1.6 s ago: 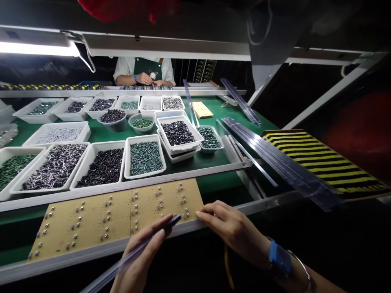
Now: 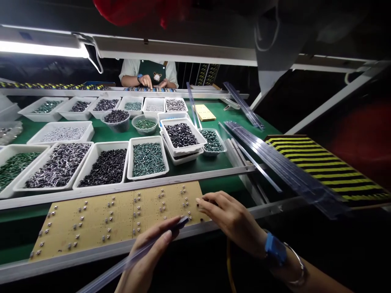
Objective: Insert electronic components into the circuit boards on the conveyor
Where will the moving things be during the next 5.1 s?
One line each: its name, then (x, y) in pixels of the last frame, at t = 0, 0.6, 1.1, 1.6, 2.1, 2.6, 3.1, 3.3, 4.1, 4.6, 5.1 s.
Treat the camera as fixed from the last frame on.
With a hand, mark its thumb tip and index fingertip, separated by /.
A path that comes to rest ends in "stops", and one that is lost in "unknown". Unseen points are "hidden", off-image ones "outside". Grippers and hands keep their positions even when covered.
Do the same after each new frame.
clear plastic component tube: (134, 257) (125, 260) (124, 253) (107, 249) (134, 246) (128, 250) (124, 253) (128, 261) (89, 259) (85, 262) (43, 280)
small black chip: (196, 213) (197, 204) stops
small black chip: hidden (194, 229) (191, 219) (190, 219) hidden hidden hidden (194, 191) stops
small black chip: hidden hidden hidden hidden hidden hidden hidden (186, 224) (177, 204) (173, 194) (173, 194)
left hand: (170, 229)/(177, 218) (174, 238)/(181, 227) (175, 231)/(181, 219) (174, 223)/(183, 215) (167, 224)/(174, 214) (166, 223)/(174, 214) (163, 227)/(171, 215) (170, 234)/(181, 223) (139, 224)/(151, 214) (135, 226)/(148, 215) (145, 239)/(158, 230)
right hand: (205, 209)/(195, 202) (195, 229)/(194, 232) (191, 218)/(188, 220) (190, 216)/(187, 219) (202, 193)/(195, 189) (202, 195)/(192, 190) (201, 204)/(193, 193) (186, 225)/(182, 223) (185, 197)/(172, 193) (179, 200)/(172, 190) (165, 229)/(163, 229)

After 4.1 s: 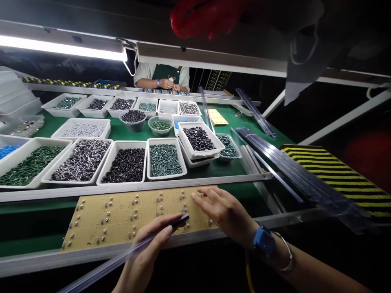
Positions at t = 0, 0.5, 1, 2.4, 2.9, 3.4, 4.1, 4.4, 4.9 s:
clear plastic component tube: (125, 256) (121, 259) (93, 273) (125, 290) (110, 278) (101, 277) (76, 285) (66, 290) (66, 290)
small black chip: (199, 208) (193, 198) stops
small black chip: hidden hidden (193, 236) (196, 212) stops
left hand: (170, 226)/(177, 216) (166, 227)/(175, 217) (181, 241)/(192, 233) (188, 257)/(202, 249) (173, 239)/(183, 229) (160, 235)/(171, 224) (136, 231)/(146, 219) stops
right hand: (207, 202)/(194, 196) (202, 204)/(195, 193) (194, 233)/(189, 233) (196, 241)/(191, 239) (192, 227)/(188, 227) (206, 227)/(194, 218) (173, 235)/(170, 234) (181, 235)/(169, 229) (178, 234)/(170, 230)

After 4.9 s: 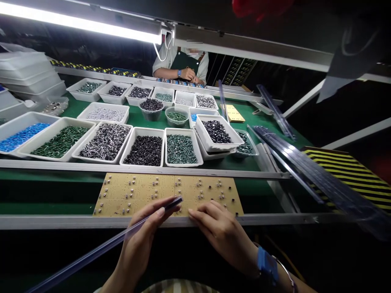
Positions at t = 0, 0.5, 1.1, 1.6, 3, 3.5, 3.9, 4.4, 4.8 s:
clear plastic component tube: (108, 244) (111, 243) (118, 246) (134, 254) (137, 253) (131, 255) (131, 251) (130, 254) (129, 255)
small black chip: hidden hidden hidden (206, 221) (216, 216) hidden hidden hidden hidden
left hand: (163, 208)/(171, 199) (162, 209)/(171, 199) (164, 213)/(173, 203) (188, 226)/(195, 217) (188, 224)/(193, 216) (191, 227)/(199, 220) (182, 223)/(191, 215) stops
right hand: (197, 216)/(189, 212) (210, 218)/(202, 206) (221, 212)/(221, 220) (208, 221)/(207, 224) (221, 213)/(216, 211) (216, 223)/(212, 221) (225, 215)/(218, 211) (223, 216)/(216, 211) (226, 221)/(216, 211)

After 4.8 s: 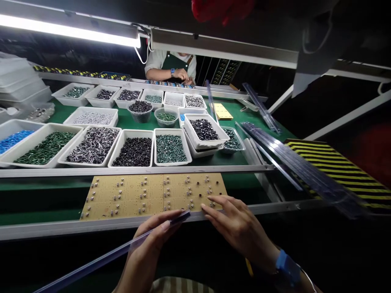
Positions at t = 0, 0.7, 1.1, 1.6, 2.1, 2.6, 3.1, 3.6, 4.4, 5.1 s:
clear plastic component tube: (115, 253) (93, 256) (76, 252) (77, 251) (72, 255) (68, 263) (62, 254) (63, 251) (61, 255) (37, 247)
small black chip: hidden (175, 213) (176, 215) (177, 208) (178, 201) (179, 196) stops
small black chip: hidden hidden hidden hidden hidden (175, 214) hidden hidden (177, 183) (175, 183)
left hand: (167, 221)/(177, 213) (158, 221)/(168, 212) (154, 220)/(164, 212) (149, 213)/(160, 205) (149, 213)/(161, 205) (158, 220)/(169, 211) (144, 212)/(158, 205) (146, 211)/(158, 204) (143, 213)/(155, 205) (124, 217)/(138, 211)
right hand: (213, 214)/(203, 205) (176, 212)/(174, 217) (174, 211)/(173, 218) (187, 198)/(179, 193) (184, 198)/(176, 192) (175, 213)/(174, 214) (178, 192)/(175, 192) (183, 186)/(177, 183) (183, 188)/(176, 180) (148, 209)/(150, 215)

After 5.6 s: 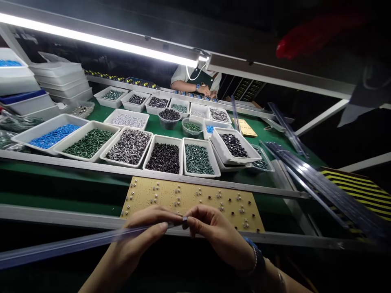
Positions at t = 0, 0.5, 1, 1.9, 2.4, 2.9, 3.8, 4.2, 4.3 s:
clear plastic component tube: (92, 240) (89, 249) (87, 251) (86, 262) (85, 251) (87, 249) (81, 256) (77, 259) (78, 260)
small black chip: (185, 223) hidden hidden (188, 194) stops
left hand: (169, 221)/(183, 220) (162, 216)/(174, 210) (161, 216)/(173, 210) (161, 223)/(172, 215) (170, 230)/(183, 229) (169, 226)/(180, 222) (161, 216)/(171, 209) (159, 217)/(169, 209) (158, 219)/(169, 211)
right hand: (184, 219)/(181, 223) (194, 195)/(188, 193) (193, 196)/(186, 193) (194, 210)/(187, 200) (190, 228)/(185, 232) (191, 221)/(188, 228) (194, 210)/(187, 206) (195, 214)/(188, 203) (197, 217)/(188, 205)

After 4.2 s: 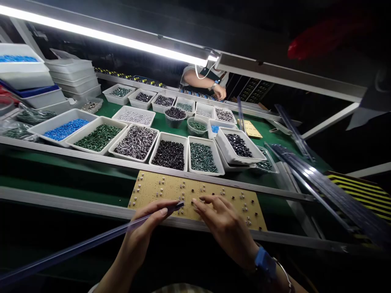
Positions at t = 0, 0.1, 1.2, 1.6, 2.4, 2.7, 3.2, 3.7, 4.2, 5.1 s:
clear plastic component tube: (92, 242) (92, 242) (97, 230) (93, 237) (95, 252) (83, 235) (64, 246) (60, 248) (60, 237) (54, 242)
small black chip: hidden hidden hidden hidden hidden (180, 228) (169, 212) (165, 212) stops
small black chip: hidden hidden hidden hidden hidden hidden hidden hidden (166, 222) (169, 198)
left hand: (166, 209)/(175, 202) (165, 211)/(175, 204) (172, 220)/(184, 218) (168, 212)/(178, 207) (174, 224)/(186, 221) (159, 226)/(173, 227) (139, 208)/(149, 200) (139, 211)/(149, 203) (144, 224)/(157, 224) (138, 206)/(149, 199)
right hand: (200, 209)/(193, 199) (201, 212)/(193, 201) (195, 216)/(190, 223) (200, 219)/(192, 217) (195, 227)/(189, 219) (181, 227)/(180, 230) (175, 215)/(169, 212) (174, 221)/(168, 209) (165, 225)/(165, 226) (173, 199)/(169, 198)

